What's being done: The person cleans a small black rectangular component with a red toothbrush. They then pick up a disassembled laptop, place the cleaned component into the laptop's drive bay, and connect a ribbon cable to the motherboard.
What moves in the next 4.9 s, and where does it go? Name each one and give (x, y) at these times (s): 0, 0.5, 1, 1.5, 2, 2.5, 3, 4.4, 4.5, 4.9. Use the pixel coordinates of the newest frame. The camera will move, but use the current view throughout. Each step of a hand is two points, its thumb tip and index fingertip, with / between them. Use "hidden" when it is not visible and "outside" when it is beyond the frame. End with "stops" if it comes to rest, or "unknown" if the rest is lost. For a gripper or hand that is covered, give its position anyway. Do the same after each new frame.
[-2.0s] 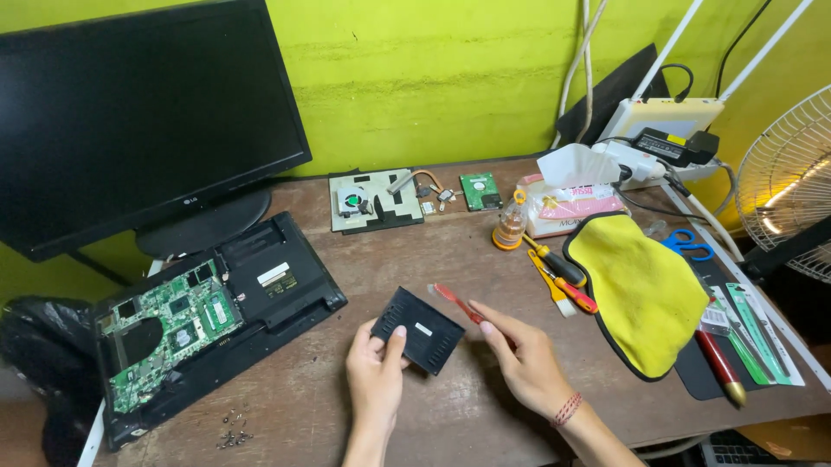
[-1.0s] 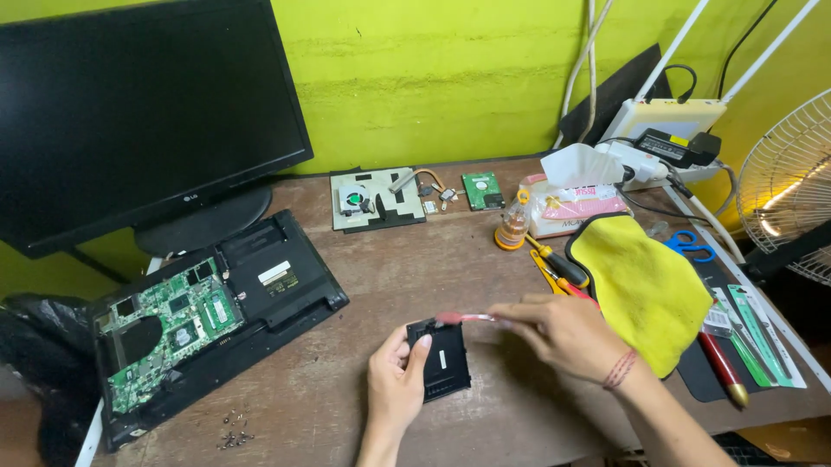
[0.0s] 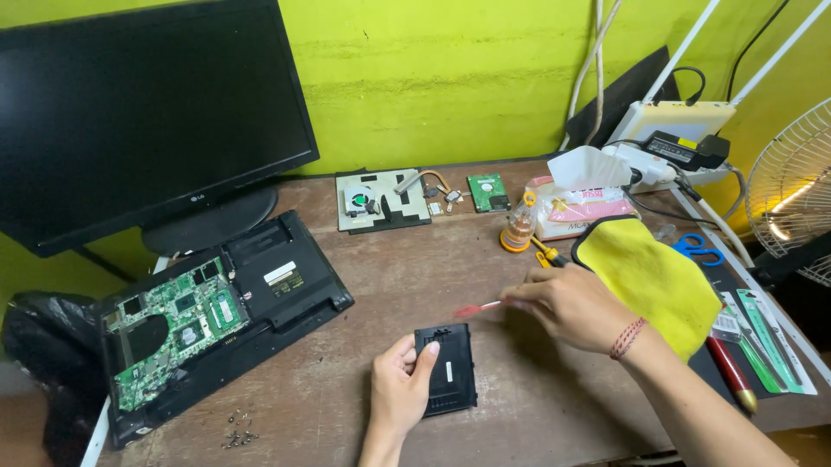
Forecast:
red toothbrush: (493, 304) (477, 304) (473, 299) (473, 308) (480, 312) (489, 294) (473, 316) (481, 331) (482, 309) (473, 361)
left hand: (434, 345)/(442, 342) (438, 344)/(440, 358) (438, 346)/(438, 364) (435, 343)/(441, 340) (438, 343)/(445, 343) (435, 341)/(441, 339) (435, 342)/(444, 336) (429, 341)/(436, 338) stops
right hand: (513, 305)/(502, 300) (495, 306)/(476, 301) (487, 296)/(476, 294) (492, 309)/(478, 305) (496, 311)/(481, 308) (505, 293)/(498, 295) (484, 317)/(469, 316) (490, 325)/(486, 323) (497, 303)/(490, 300) (484, 358)/(473, 357)

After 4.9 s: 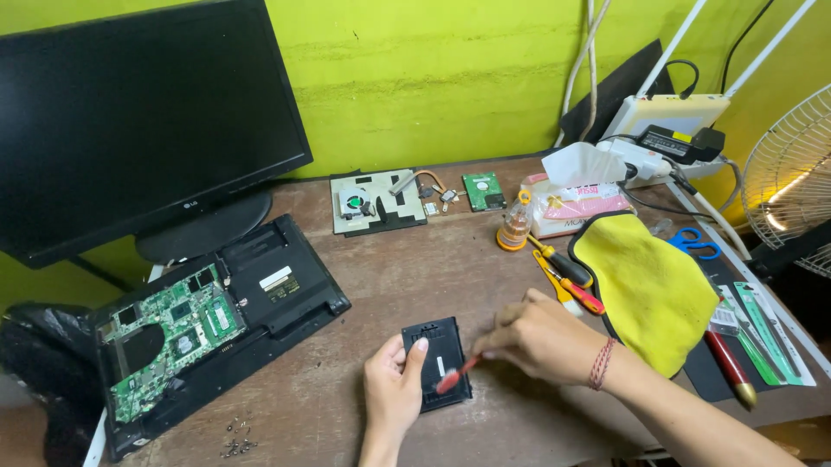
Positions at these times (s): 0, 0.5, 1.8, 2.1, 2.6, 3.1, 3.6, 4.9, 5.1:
small black rectangular cover: (436, 365) (416, 341) (410, 327) (404, 331) (410, 334) (420, 331) (434, 334) stops
red toothbrush: (471, 362) (471, 367) (465, 365) (466, 364) (487, 334) (487, 305) (480, 286) (475, 358) (490, 326)
left hand: (422, 341)/(431, 344) (389, 340)/(389, 340) (384, 333)/(387, 326) (379, 337)/(378, 331) (384, 340)/(385, 333) (394, 339)/(392, 333) (419, 343)/(419, 334) (407, 339)/(426, 340) (411, 346)/(424, 335)
right hand: (483, 358)/(471, 358) (494, 379)/(476, 363) (495, 375)/(473, 359) (497, 372)/(476, 359) (515, 343)/(496, 329) (464, 343)/(457, 323) (469, 308)/(458, 294) (498, 367)/(481, 351) (512, 338)/(498, 321)

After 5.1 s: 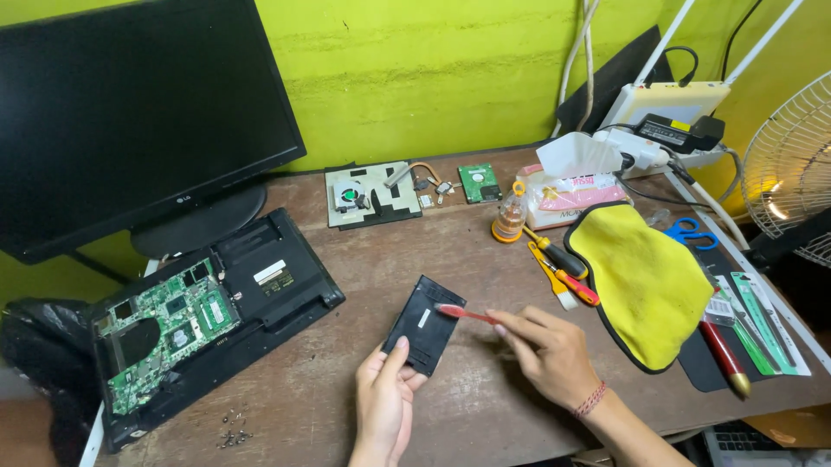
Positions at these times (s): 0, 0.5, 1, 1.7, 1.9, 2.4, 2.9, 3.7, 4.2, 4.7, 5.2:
small black rectangular cover: (425, 326) (427, 332) (432, 334) (431, 344) (424, 339) (419, 336) (429, 346) (423, 367) (428, 366) (420, 361) (431, 358)
red toothbrush: (482, 318) (471, 333) (455, 352) (469, 316) (482, 297) (465, 323) (455, 337) (478, 360) (490, 344) (500, 351) (463, 379)
left hand: (403, 339)/(416, 328) (402, 341)/(418, 330) (406, 336)/(421, 327) (405, 343)/(419, 331) (396, 340)/(409, 327) (392, 337)/(406, 326) (405, 343)/(422, 331) (397, 351)/(418, 353) (402, 350)/(421, 351) (394, 347)/(414, 349) (404, 348)/(423, 346)
right hand: (503, 330)/(489, 313) (491, 343)/(477, 331) (481, 355)/(463, 341) (493, 322)/(476, 309) (505, 304)/(488, 289) (488, 326)/(472, 314) (477, 336)/(462, 325) (498, 356)/(484, 350) (513, 343)/(497, 334) (524, 349)/(509, 342) (487, 377)/(472, 369)

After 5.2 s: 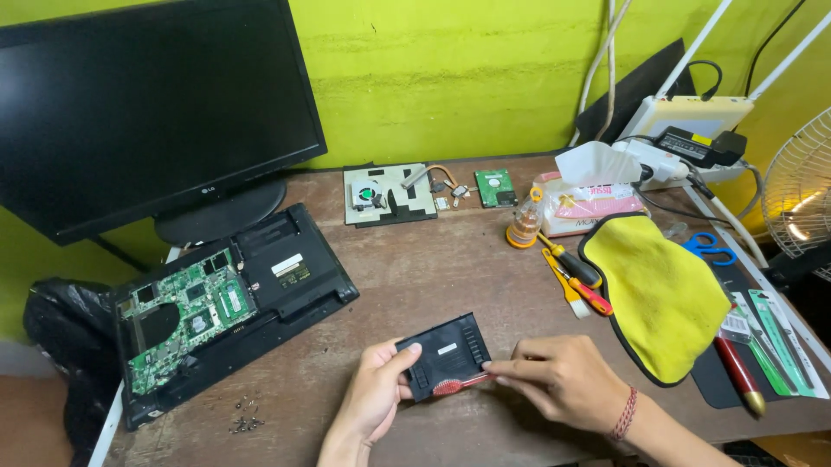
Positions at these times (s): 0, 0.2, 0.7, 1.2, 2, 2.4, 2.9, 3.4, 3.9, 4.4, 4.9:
small black rectangular cover: (444, 357) (445, 352) (451, 354) (459, 362) (441, 350) (424, 325) (431, 324) (439, 324) (442, 326) (464, 344) (446, 341)
red toothbrush: (476, 379) (462, 375) (473, 336) (485, 331) (507, 342) (526, 296) (500, 286) (547, 286) (553, 280) (559, 298) (559, 298)
left hand: (418, 345)/(437, 345) (421, 343)/(438, 340) (426, 346)/(447, 343) (449, 393)/(455, 354) (430, 383)/(431, 350) (415, 361)/(407, 327) (420, 357)/(415, 319) (430, 353)/(422, 319) (432, 356)/(425, 322) (412, 350)/(429, 312) (407, 343)/(401, 319)
right hand: (501, 379)/(487, 370) (486, 371)/(471, 360) (494, 337)/(477, 326) (511, 331)/(494, 319) (533, 351)/(516, 335) (552, 330)/(536, 294) (517, 304)/(514, 289) (558, 310)/(566, 311) (555, 304)/(564, 305) (500, 327)/(486, 326) (508, 313)/(489, 289)

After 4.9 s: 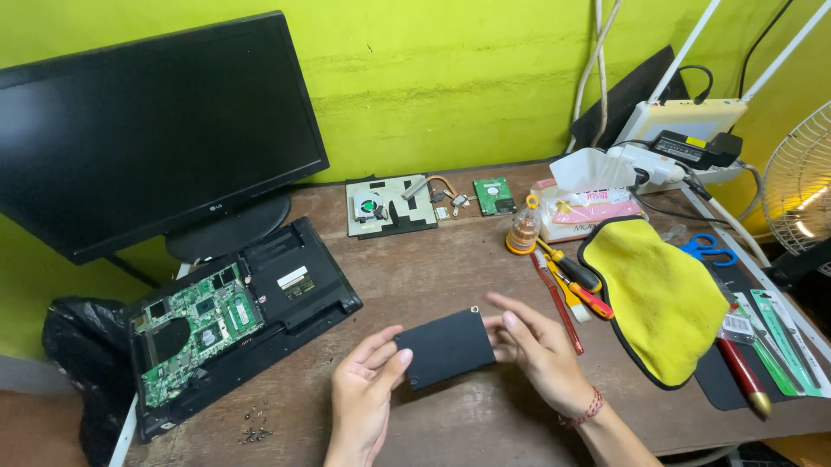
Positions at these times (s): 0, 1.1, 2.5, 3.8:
small black rectangular cover: (445, 348) (452, 340) (318, 206) (322, 207)
left hand: (408, 351)/(402, 327) (420, 350)/(416, 326) (309, 222)/(316, 222) (173, 274)/(175, 271)
right hand: (506, 318)/(488, 296) (486, 342)/(482, 329) (437, 326)/(432, 309) (428, 336)/(422, 323)

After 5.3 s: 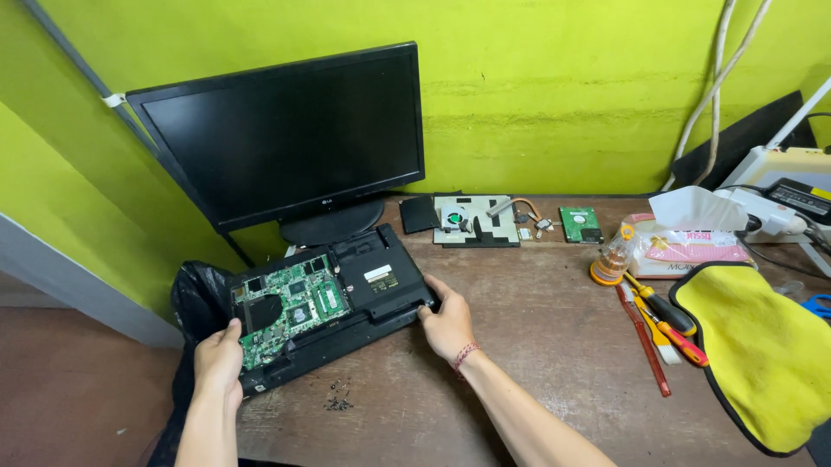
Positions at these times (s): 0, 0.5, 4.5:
disassembled black laptop: (332, 306) (379, 302) (521, 356)
left hand: (236, 320)/(240, 326) (279, 338)/(286, 343) unknown
right hand: (423, 308)/(426, 275) (490, 264)/(490, 254) (407, 298)/(425, 275)

